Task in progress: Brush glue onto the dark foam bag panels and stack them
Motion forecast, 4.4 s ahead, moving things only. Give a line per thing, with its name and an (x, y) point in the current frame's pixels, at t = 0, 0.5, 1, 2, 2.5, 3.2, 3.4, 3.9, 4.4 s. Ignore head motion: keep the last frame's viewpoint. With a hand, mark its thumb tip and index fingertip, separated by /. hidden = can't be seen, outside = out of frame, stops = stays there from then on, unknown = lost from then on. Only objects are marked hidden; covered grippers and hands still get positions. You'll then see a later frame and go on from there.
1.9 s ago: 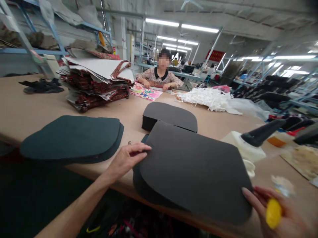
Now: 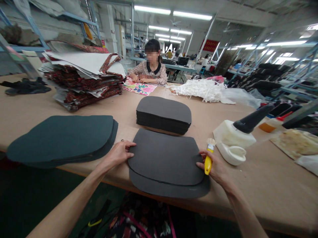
yellow-handled glue brush: (209, 158) (208, 159) (210, 157) (217, 164) (190, 168) (185, 171) stops
dark gray foam panel: (166, 157) (167, 158) (168, 155) (168, 159) (166, 161) (165, 165) (166, 166) (167, 167) (165, 166)
left hand: (133, 154)/(137, 146) (132, 154)/(138, 145) (170, 180)/(173, 179) (167, 182)/(174, 184) (169, 183)/(169, 176) (130, 157)/(131, 145) (133, 157)/(131, 143) (133, 156)/(132, 141) (135, 153)/(136, 141)
right hand: (197, 163)/(199, 155) (198, 164)/(199, 156) (201, 163)/(201, 155) (202, 166)/(204, 159) (181, 170)/(180, 162) (176, 172)/(175, 166) (176, 173)/(175, 167) (176, 173)/(175, 165) (175, 173)/(174, 167)

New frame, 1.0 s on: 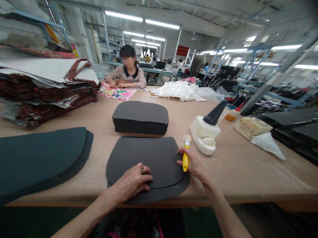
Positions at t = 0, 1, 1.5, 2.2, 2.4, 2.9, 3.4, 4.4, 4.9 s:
yellow-handled glue brush: (186, 155) (192, 160) (170, 169) (165, 173) (165, 173) (166, 174) (164, 173) (156, 154) (152, 138)
dark gray foam panel: (147, 161) (147, 165) (145, 167) (145, 172) (146, 173) (147, 173) (144, 173) (139, 158) (139, 158)
left hand: (150, 186)/(153, 184) (146, 190)/(154, 190) (148, 190)/(148, 182) (107, 172)/(108, 157) (110, 171)/(108, 155) (110, 169)/(109, 153) (111, 166)/(111, 152) (147, 164)/(148, 150) (126, 163)/(123, 151)
right hand: (178, 162)/(178, 154) (180, 164)/(181, 157) (162, 172)/(161, 165) (156, 176)/(156, 170) (157, 177)/(156, 171) (157, 177)/(156, 169) (156, 177)/(155, 172) (154, 153)/(151, 151) unknown

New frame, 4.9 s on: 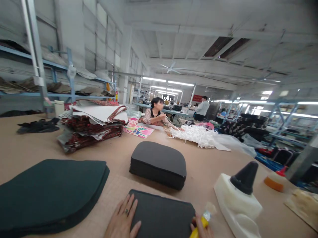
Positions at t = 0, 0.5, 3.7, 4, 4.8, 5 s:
yellow-handled glue brush: (171, 194) (168, 172) outside outside outside outside
dark green fabric panel: (50, 192) (50, 192) outside outside outside outside
left hand: (137, 222)/(137, 202) (115, 174)/(120, 163) (127, 236)/(138, 227) outside/(160, 237) outside/(160, 237) outside

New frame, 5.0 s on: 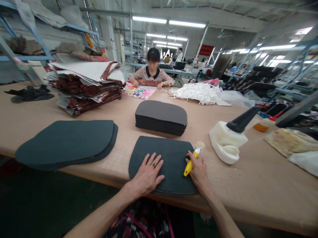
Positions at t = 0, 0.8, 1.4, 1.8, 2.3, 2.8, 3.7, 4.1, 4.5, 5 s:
yellow-handled glue brush: (192, 161) (203, 148) (287, 156) (256, 148) (263, 160) (251, 161) (221, 125) (209, 109) (142, 93) (138, 96)
dark green fabric panel: (165, 165) (162, 154) stops
left hand: (165, 178)/(165, 163) (123, 114)/(120, 107) (161, 120)/(165, 115) (164, 120)/(167, 115) (164, 121)/(166, 115) (164, 121)/(166, 114) (162, 126)/(165, 115) (159, 128)/(161, 117) (159, 124)/(160, 118) (161, 122)/(163, 121)
right hand: (188, 159)/(186, 155) (195, 147)/(195, 139) (270, 147)/(267, 148) (249, 142)/(246, 152) (252, 152)/(248, 156) (245, 159)/(242, 155) unknown

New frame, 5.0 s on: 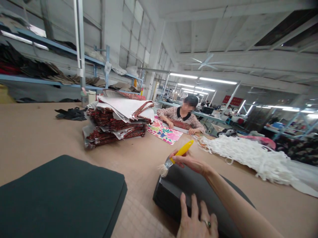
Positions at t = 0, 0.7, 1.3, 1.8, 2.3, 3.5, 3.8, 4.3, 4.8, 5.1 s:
yellow-handled glue brush: (177, 156) (199, 147) (245, 184) outside outside outside outside outside (257, 175) (202, 152)
left hand: (214, 224)/(213, 217) (211, 220)/(213, 214) outside/(217, 213) outside/(220, 217) (200, 236)/(216, 208) (211, 235)/(217, 205) (198, 226)/(215, 188) (204, 225)/(213, 201) (207, 224)/(211, 206) (205, 219)/(210, 205)
right hand: (173, 157)/(171, 158) (193, 146)/(195, 151) unknown

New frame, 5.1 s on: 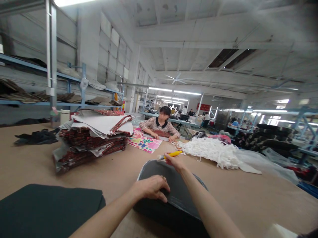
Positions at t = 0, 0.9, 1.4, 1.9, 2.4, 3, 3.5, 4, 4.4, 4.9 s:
yellow-handled glue brush: (170, 155) (218, 184) (249, 163) hidden hidden hidden hidden hidden hidden hidden
dark gray foam panel: (171, 186) (180, 177) (194, 143) outside outside outside outside outside outside outside
left hand: (167, 205)/(172, 195) (166, 183)/(168, 187) (131, 160)/(120, 144) (155, 207)/(159, 191) unknown
right hand: (166, 153)/(166, 154) (211, 189)/(207, 173) (223, 154)/(224, 147) outside unknown

